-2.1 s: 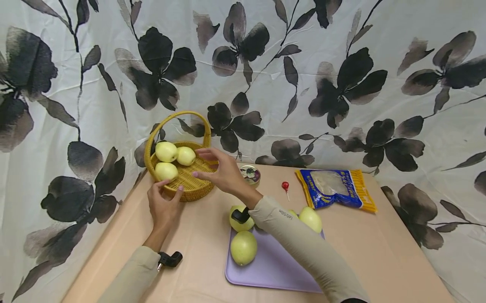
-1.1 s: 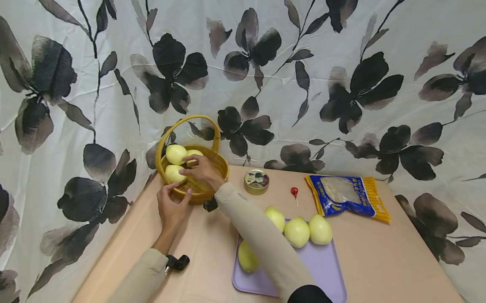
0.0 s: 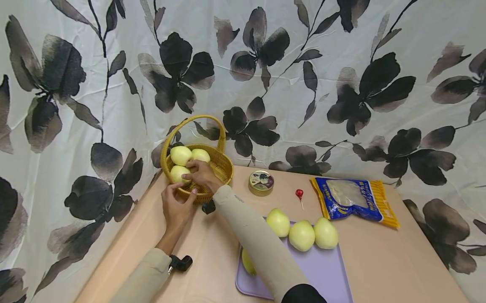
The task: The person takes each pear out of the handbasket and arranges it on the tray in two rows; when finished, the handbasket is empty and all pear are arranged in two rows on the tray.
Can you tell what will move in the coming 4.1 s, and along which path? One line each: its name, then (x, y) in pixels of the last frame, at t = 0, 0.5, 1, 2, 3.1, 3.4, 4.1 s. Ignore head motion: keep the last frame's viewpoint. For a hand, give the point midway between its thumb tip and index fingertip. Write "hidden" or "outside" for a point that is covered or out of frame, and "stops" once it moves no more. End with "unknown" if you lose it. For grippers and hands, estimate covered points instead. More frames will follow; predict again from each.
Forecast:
pale yellow-green pear: (181, 174) (185, 178) (193, 174) (245, 188) (289, 252) (287, 255) (290, 251)
right hand: (181, 172) (184, 177) (191, 171) (245, 185) (287, 254) (285, 259) (283, 251)

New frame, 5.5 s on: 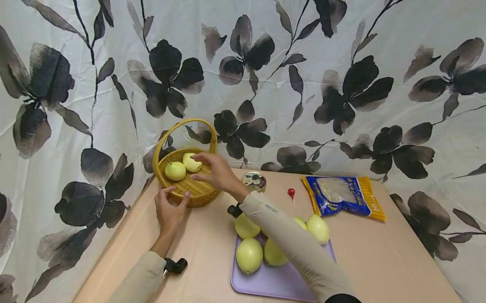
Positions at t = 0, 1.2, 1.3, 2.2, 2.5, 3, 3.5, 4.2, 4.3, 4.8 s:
pale yellow-green pear: (175, 171) (175, 170) (174, 171) (174, 178) (175, 178) (181, 180) (192, 172) (209, 180) (215, 183) (247, 200)
right hand: (188, 168) (169, 168) (169, 168) (170, 174) (171, 174) (177, 176) (187, 168) (205, 178) (210, 181) (245, 199)

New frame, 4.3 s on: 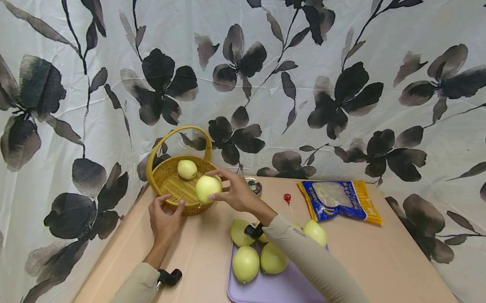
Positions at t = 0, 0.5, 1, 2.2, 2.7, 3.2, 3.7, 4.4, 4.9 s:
pale yellow-green pear: (209, 189) (241, 206) (275, 226) (301, 265) stops
right hand: (205, 188) (240, 205) (276, 228) (299, 268) (303, 257) (276, 211) (226, 175) (188, 164) (183, 167)

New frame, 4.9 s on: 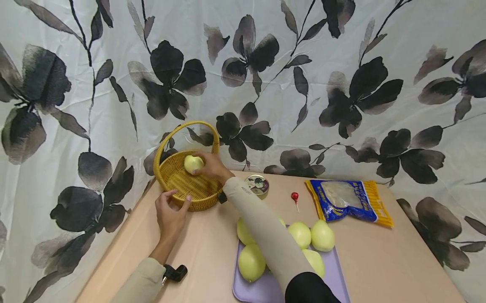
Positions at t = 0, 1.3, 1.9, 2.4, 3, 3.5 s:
pale yellow-green pear: (194, 164) (182, 179) (184, 183) (196, 178) (235, 194) (283, 219)
right hand: (190, 163) (178, 179) (178, 184) (189, 179) (230, 194) (282, 218)

